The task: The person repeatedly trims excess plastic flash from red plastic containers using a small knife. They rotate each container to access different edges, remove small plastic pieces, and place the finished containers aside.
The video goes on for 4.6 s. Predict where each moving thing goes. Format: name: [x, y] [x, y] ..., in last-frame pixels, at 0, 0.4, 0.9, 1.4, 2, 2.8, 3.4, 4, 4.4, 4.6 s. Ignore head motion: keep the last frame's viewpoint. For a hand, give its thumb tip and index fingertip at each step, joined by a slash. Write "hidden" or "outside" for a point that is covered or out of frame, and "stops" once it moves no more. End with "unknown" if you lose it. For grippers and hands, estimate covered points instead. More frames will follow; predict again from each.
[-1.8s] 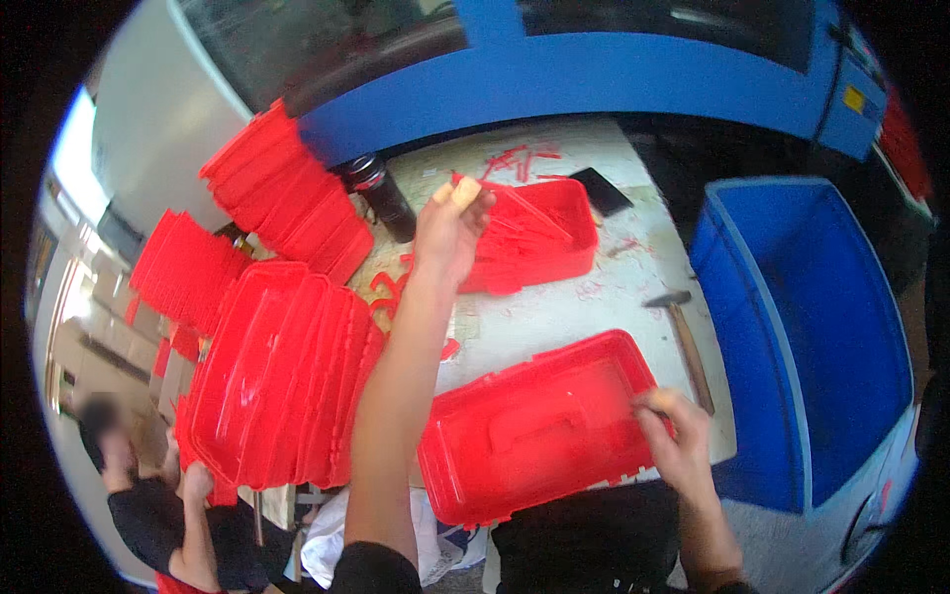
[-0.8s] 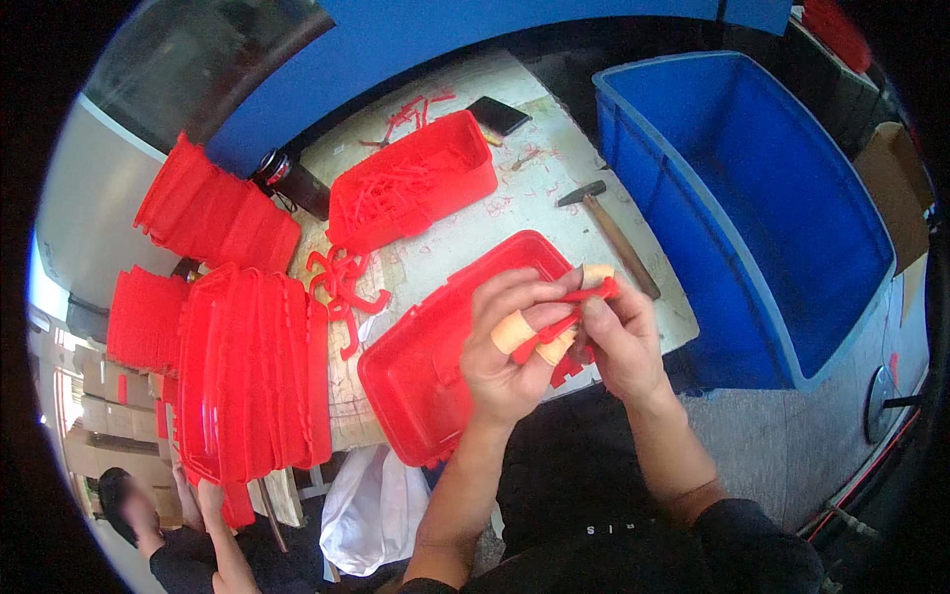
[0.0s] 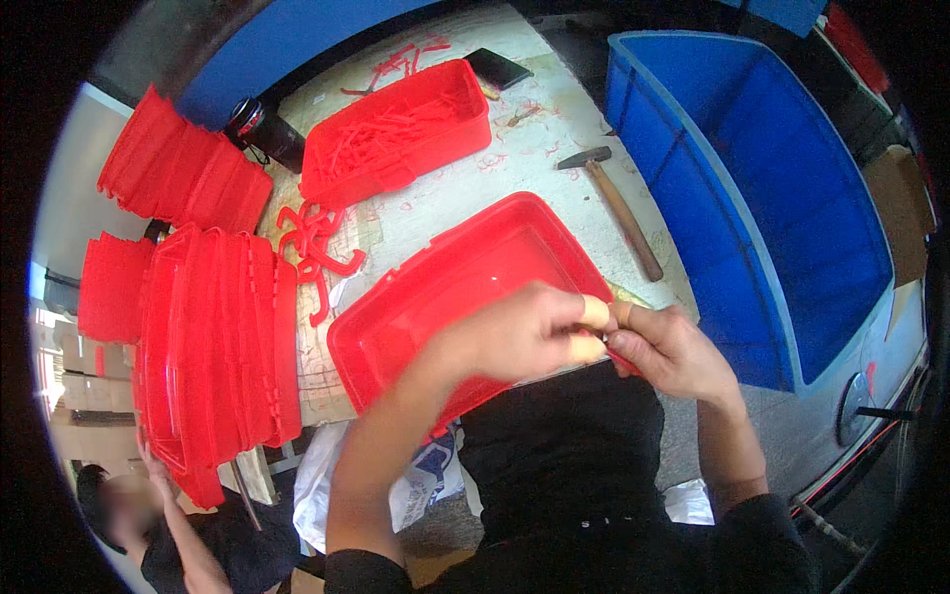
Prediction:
red plastic toolbox lid: [468, 309] [476, 328] [505, 359] [497, 365] [501, 367] [511, 368] [508, 364] [500, 360] [492, 343] [501, 341]
small red plastic strip: [636, 346] [651, 359] hidden hidden hidden hidden hidden hidden hidden hidden
left hand: [589, 335]/[604, 314] [519, 225]/[514, 204] [442, 265]/[436, 243] [458, 281]/[449, 272] [465, 276]/[442, 273] [454, 269]/[443, 266] [450, 267]/[443, 263] [469, 270]/[454, 260] [473, 254]/[461, 255] [469, 256]/[454, 256]
right hand: [613, 345]/[607, 338] [663, 348]/[645, 372] [487, 262]/[501, 257] [470, 272]/[486, 266] [472, 269]/[494, 264] [482, 260]/[492, 262] [491, 262]/[496, 264] [477, 245]/[493, 242] [397, 144]/[408, 137] [395, 91]/[409, 101]

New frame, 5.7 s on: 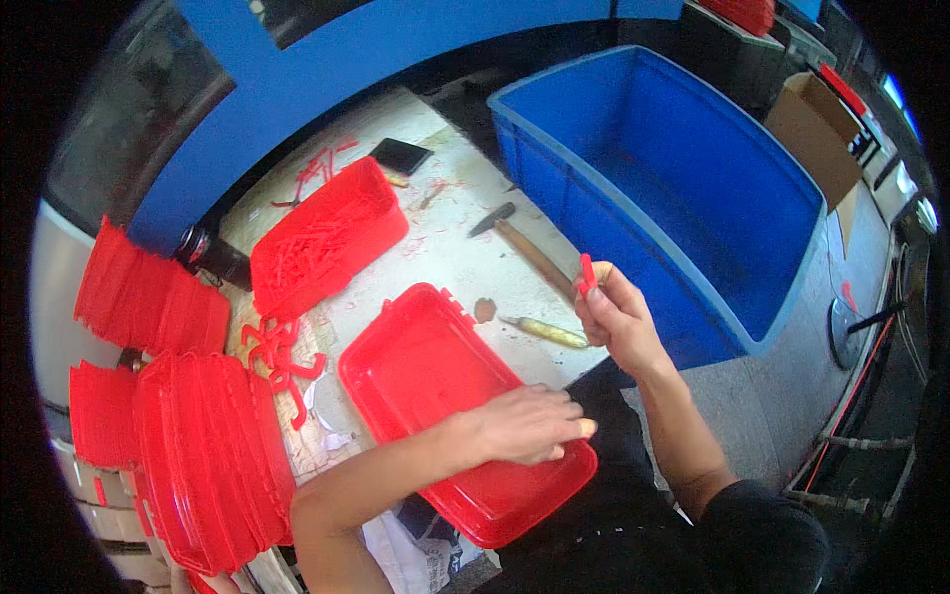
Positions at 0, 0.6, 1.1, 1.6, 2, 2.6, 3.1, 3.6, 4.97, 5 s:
red plastic toolbox lid: [460, 413] [432, 422] [475, 413] [472, 411] [469, 413] [465, 416] [462, 414] [460, 412] [440, 400] [444, 397]
small yellow-handled knife: [546, 331] [546, 331] [546, 331] [546, 331] [546, 331] [546, 331] [546, 331] hidden [575, 311] [582, 316]
small red plastic strip: [586, 275] [485, 305] hidden hidden hidden hidden hidden hidden hidden hidden
left hand: [563, 438]/[574, 425] [380, 340]/[366, 313] [403, 338]/[386, 315] [416, 334]/[404, 332] [419, 336]/[403, 339] [409, 338]/[402, 338] [414, 336]/[402, 337] [407, 338]/[399, 340] [338, 420]/[338, 415] [337, 428]/[338, 427]
right hand: [589, 282]/[578, 287] [488, 315]/[497, 322] [438, 299]/[442, 294] [422, 316]/[438, 309] [437, 313]/[444, 306] [438, 315]/[445, 313] [435, 309]/[445, 306] [436, 312]/[446, 315] [575, 326]/[574, 318] [586, 324]/[583, 319]

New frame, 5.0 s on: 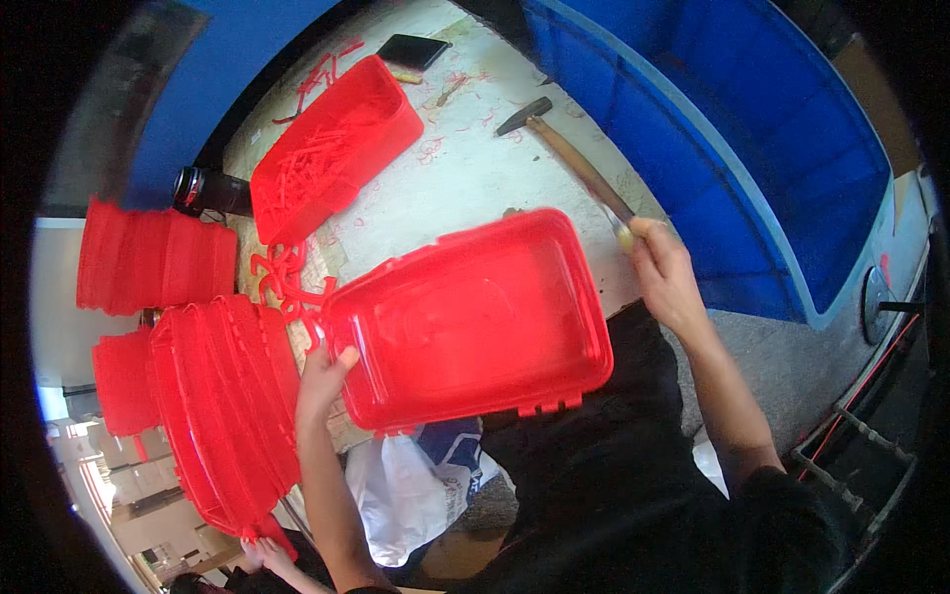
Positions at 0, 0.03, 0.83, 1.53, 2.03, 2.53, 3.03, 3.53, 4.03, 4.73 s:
small yellow-handled knife: [622, 235] [630, 241] [564, 223] [633, 368] [575, 202] [579, 216] [626, 280] [596, 229] [600, 184] [577, 220]
left hand: [352, 349]/[352, 342] [351, 358]/[353, 355] [483, 218]/[459, 217] [487, 215]/[462, 214] [491, 210]/[472, 214] [491, 206]/[473, 210] [473, 207]/[465, 210] [474, 213]/[465, 214] [484, 219]/[469, 223] [484, 217]/[463, 225]
right hand: [620, 250]/[619, 239] [632, 249]/[629, 242] [566, 216]/[566, 245] [636, 373]/[637, 373] [590, 197]/[598, 203] [598, 209]/[610, 218] [643, 280]/[655, 289] [585, 240]/[596, 217] [581, 198]/[591, 204] [578, 217]/[585, 226]

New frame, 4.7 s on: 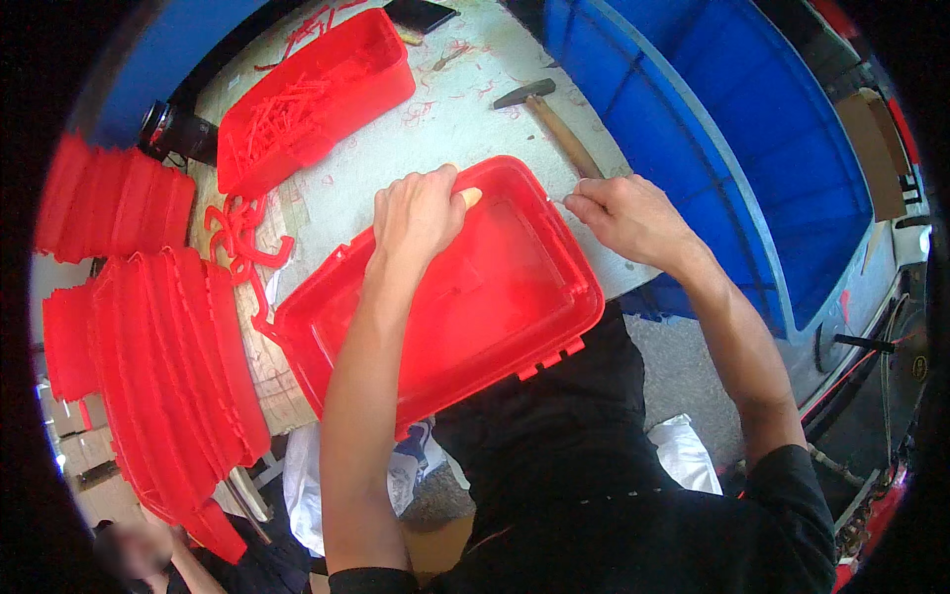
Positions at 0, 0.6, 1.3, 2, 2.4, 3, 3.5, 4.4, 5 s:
red plastic toolbox lid: [442, 297] [449, 296] [446, 294] [409, 319] [443, 315] stops
small yellow-handled knife: [570, 205] [615, 234] [617, 215] [635, 301] [581, 273] [572, 278] [586, 328] [591, 246] [636, 283]
left hand: [467, 190]/[442, 196] [473, 189]/[448, 193] [477, 191]/[445, 192] [289, 316]/[293, 303] [421, 232]/[401, 204] [471, 221]/[429, 206] [470, 215]/[427, 203] [465, 210]/[435, 202] [462, 220]/[432, 199]
right hand: [570, 202]/[574, 214] [618, 235]/[630, 250] [624, 222]/[633, 222] [627, 305]/[620, 303] [583, 250]/[573, 286] [575, 270]/[569, 305] [592, 326]/[593, 352] [595, 244]/[602, 258] [641, 295]/[648, 307]

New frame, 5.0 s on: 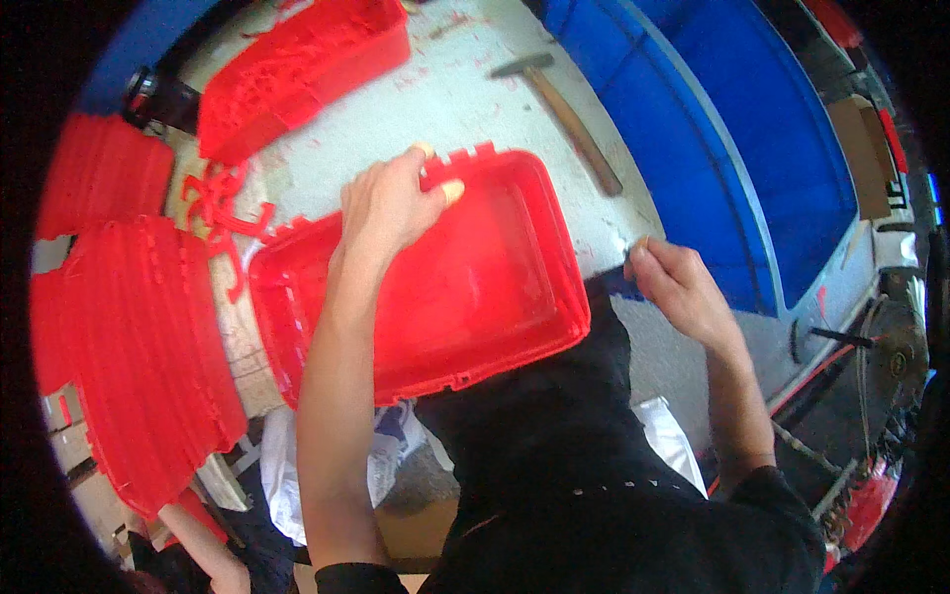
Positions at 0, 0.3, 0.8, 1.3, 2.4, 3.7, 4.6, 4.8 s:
red plastic toolbox lid: [425, 279] [398, 291] [392, 224] [392, 224] [407, 221] [434, 295] [435, 300] [439, 303]
small yellow-handled knife: [629, 255] [572, 191] [579, 171] [587, 193] stops
red U-shaped plastic handle: [240, 226] [240, 226] [240, 226] [251, 203] [682, 346] [407, 265] [441, 269] [453, 268]
left hand: [454, 186]/[423, 164] [327, 243]/[325, 234] [444, 357]/[439, 312] [253, 221]/[250, 206] [279, 228]/[248, 224] [317, 167]/[312, 192] [331, 179]/[332, 203] [340, 190]/[340, 211]
right hand: [635, 267]/[641, 280] [574, 228]/[562, 190] [597, 203]/[578, 187] [616, 207]/[604, 191] [697, 357]/[694, 348] [394, 265]/[400, 282] [433, 260]/[435, 272] [443, 265]/[447, 259]

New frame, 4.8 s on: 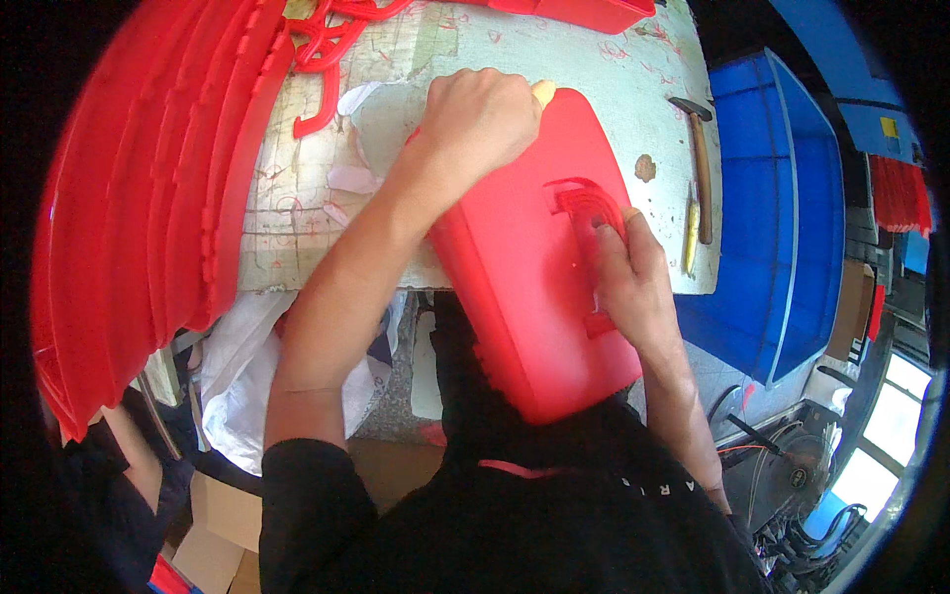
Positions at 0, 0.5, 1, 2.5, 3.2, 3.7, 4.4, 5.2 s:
red plastic toolbox lid: [537, 252] [529, 257] [528, 251] [484, 244] [604, 298] [547, 268] [553, 269] [556, 273]
small yellow-handled knife: [692, 230] [692, 230] [692, 230] [692, 230] [691, 216] [690, 206] [677, 304] [670, 302]
red U-shaped plastic handle: [617, 238] [595, 249] [587, 231] [572, 228] [686, 392] [609, 289] [690, 328] [698, 330]
left hand: [537, 100]/[505, 114] [548, 97]/[546, 104] [550, 121]/[542, 100] [479, 240]/[495, 182] [611, 375]/[582, 268] [506, 232]/[491, 191] [593, 344]/[532, 269] [601, 342]/[558, 274]
right hand: [609, 230]/[603, 225] [581, 210]/[588, 201] [569, 211]/[579, 191] [649, 331]/[620, 325] [724, 116]/[707, 114] [681, 229]/[689, 202] [666, 306]/[658, 307] [657, 307]/[653, 304]

